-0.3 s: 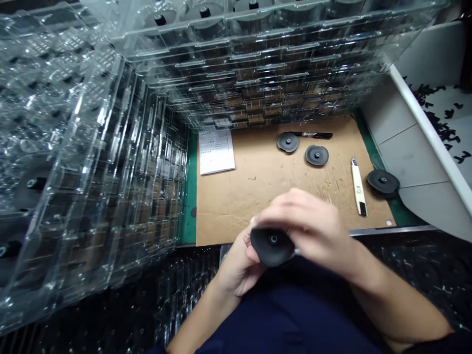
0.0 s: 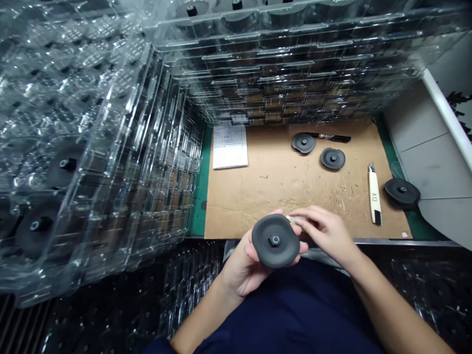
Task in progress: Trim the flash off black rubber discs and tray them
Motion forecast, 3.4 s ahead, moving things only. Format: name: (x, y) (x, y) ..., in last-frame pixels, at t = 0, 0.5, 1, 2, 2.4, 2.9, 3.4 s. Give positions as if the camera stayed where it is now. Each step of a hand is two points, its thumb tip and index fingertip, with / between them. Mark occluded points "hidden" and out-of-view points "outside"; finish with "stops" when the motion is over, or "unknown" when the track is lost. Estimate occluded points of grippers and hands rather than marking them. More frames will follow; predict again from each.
black rubber disc: (275, 241) (281, 247) (270, 213) (261, 214) (274, 229) (288, 267) (299, 281)
small cream sponge piece: (292, 218) (278, 224) (247, 236) (284, 201) stops
left hand: (264, 251)/(283, 213) (285, 251)/(288, 229) (261, 232)/(266, 205) (241, 214)/(264, 192) (285, 255)/(255, 197) (296, 294)/(273, 208) (312, 321)/(284, 218)
right hand: (300, 217)/(290, 214) (287, 240)/(265, 240) (274, 234)/(250, 237) (284, 204)/(279, 193) (310, 210)/(308, 195) (309, 282)/(284, 239) (320, 299)/(323, 292)

